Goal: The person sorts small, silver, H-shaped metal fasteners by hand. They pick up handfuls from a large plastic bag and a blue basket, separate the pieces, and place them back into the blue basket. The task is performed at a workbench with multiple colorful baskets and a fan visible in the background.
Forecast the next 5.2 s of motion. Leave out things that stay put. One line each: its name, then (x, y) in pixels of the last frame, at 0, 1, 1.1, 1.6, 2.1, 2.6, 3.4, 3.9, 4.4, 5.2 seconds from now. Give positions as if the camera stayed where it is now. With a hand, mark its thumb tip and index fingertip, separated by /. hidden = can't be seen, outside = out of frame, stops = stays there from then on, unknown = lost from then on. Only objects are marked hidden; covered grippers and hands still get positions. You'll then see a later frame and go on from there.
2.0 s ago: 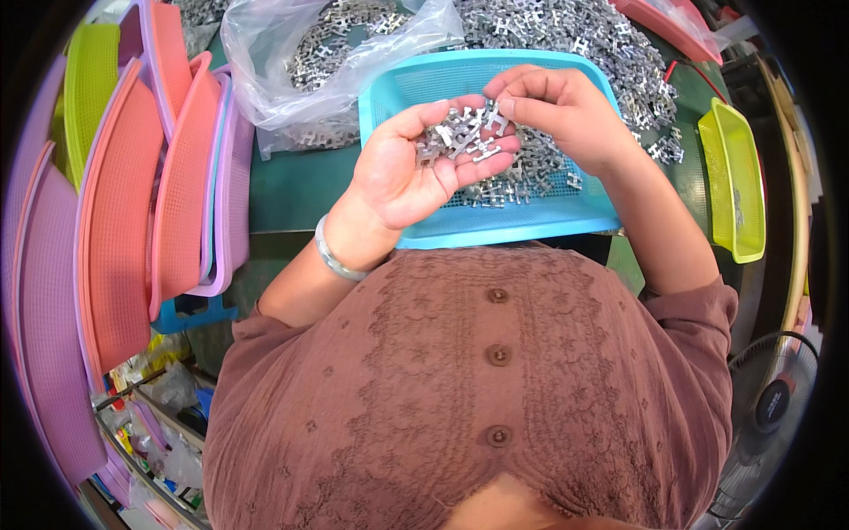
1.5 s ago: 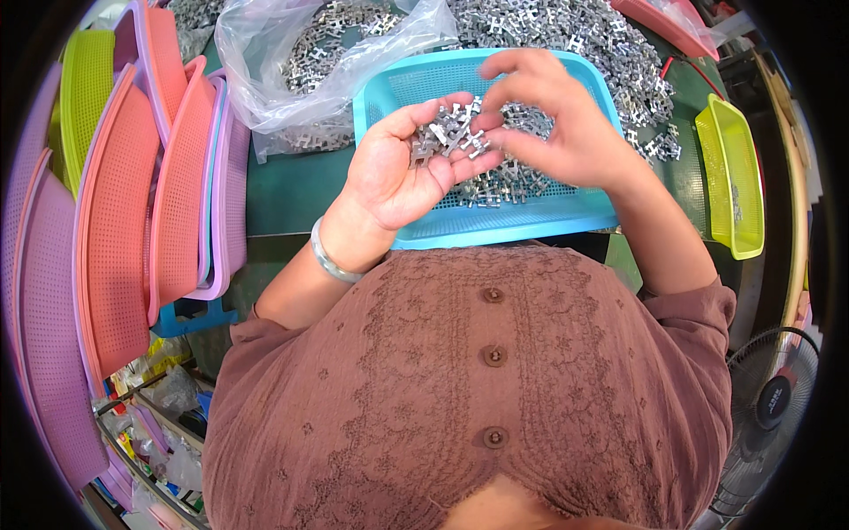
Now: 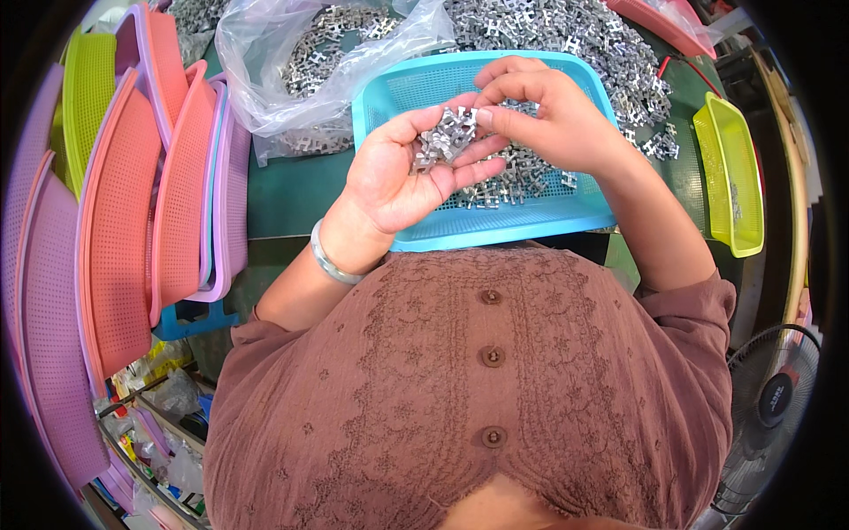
handful of silver H-shaped fasteners: (446, 136) (453, 159) (451, 153) (445, 154) (448, 146) (453, 145) (453, 146) (457, 141) (451, 137) (445, 135)
left hand: (432, 108)/(481, 102) (461, 125)/(484, 133) (455, 119)/(484, 123) (445, 122)/(482, 110) (436, 109)/(474, 109) (437, 116)/(483, 109) (442, 133)/(480, 103) (472, 143)/(476, 111) (476, 145)/(474, 108) (431, 112)/(466, 96)
right hand: (489, 120)/(489, 112) (497, 131)/(480, 119) (499, 123)/(491, 118) (542, 143)/(531, 132) (485, 149)/(490, 137) (492, 142)/(495, 136) (529, 123)/(536, 119) (515, 131)/(519, 127) (520, 131)/(522, 136) (503, 122)/(491, 118)

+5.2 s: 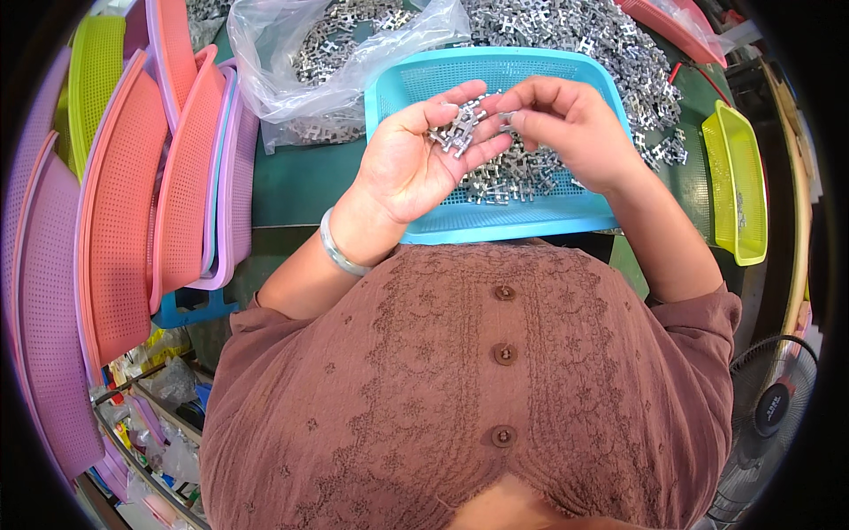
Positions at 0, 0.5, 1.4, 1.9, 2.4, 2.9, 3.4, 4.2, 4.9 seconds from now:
handful of silver H-shaped fasteners: (458, 129) (454, 122) (461, 145) (459, 151) (453, 152) (466, 136) (477, 146) (470, 153) (475, 145)
silver H-shaped fastener: hidden hidden hidden hidden hidden hidden hidden (497, 127) (532, 117)
left hand: (445, 105)/(480, 91) (435, 96)/(483, 88) (473, 122)/(482, 103) (477, 123)/(482, 107) (466, 113)/(481, 120) (439, 88)/(493, 105) (467, 121)/(506, 115) (467, 115)/(506, 111) (445, 90)/(503, 99)
right hand: (517, 118)/(504, 114) (473, 157)/(489, 140) (524, 102)/(518, 119) (521, 106)/(517, 115) (503, 122)/(498, 129) (526, 113)/(523, 99) (505, 118)/(506, 121) (512, 134)/(504, 122) (537, 127)/(524, 113)

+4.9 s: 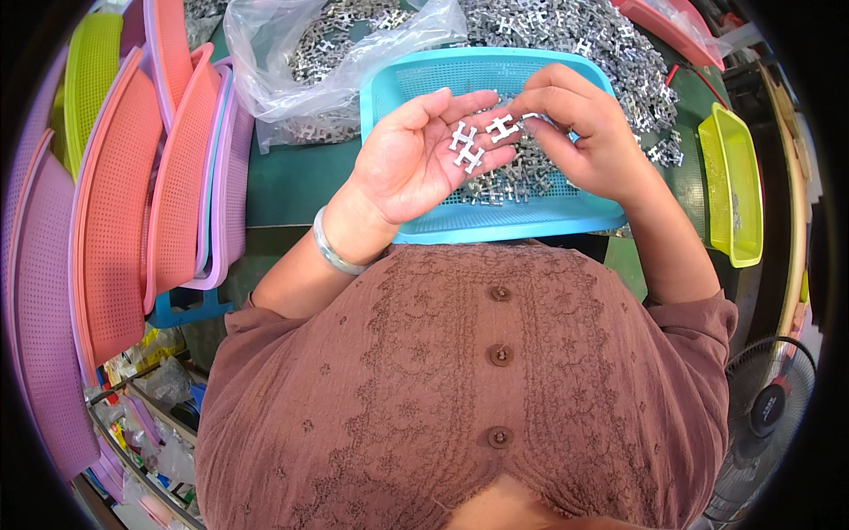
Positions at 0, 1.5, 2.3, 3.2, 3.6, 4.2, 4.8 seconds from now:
silver H-shaped fastener: (528, 118) (606, 120) (603, 132) hidden hidden hidden hidden
left hand: (440, 90)/(499, 99) (434, 84)/(497, 95) (458, 112)/(492, 125) (346, 79)/(355, 44) (348, 83)/(361, 50) (353, 56)/(342, 36) (364, 61)/(345, 36)
right hand: (533, 128)/(519, 114) (610, 137)/(594, 91) (610, 144)/(617, 75) (743, 149)/(749, 135) (736, 152)/(741, 133) (730, 160)/(737, 137) (722, 162)/(728, 139)

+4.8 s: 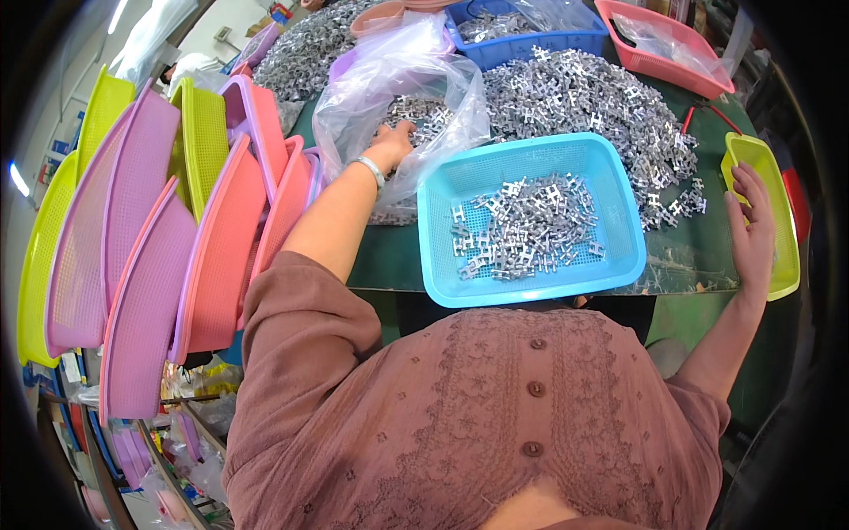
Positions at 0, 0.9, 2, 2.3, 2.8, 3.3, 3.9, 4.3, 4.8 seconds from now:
handful of silver H-shaped fasteners: hidden hidden (474, 177) (474, 188) (458, 186) (478, 187) (488, 186) stops
left hand: (427, 153)/(410, 130) (419, 134)/(409, 132) (451, 152)/(466, 137) (447, 171)/(469, 145) (436, 168)/(459, 143) (458, 164)/(481, 147) (465, 155)/(490, 150) (466, 157)/(499, 148) (477, 159)/(504, 154)
right hand: (734, 195)/(737, 168) (702, 195)/(700, 167) (519, 185)/(520, 177) (523, 201)/(526, 193) (533, 203)/(536, 178) (536, 206)/(535, 190) (545, 187)/(543, 200) (555, 184)/(553, 195) (569, 176)/(574, 185)

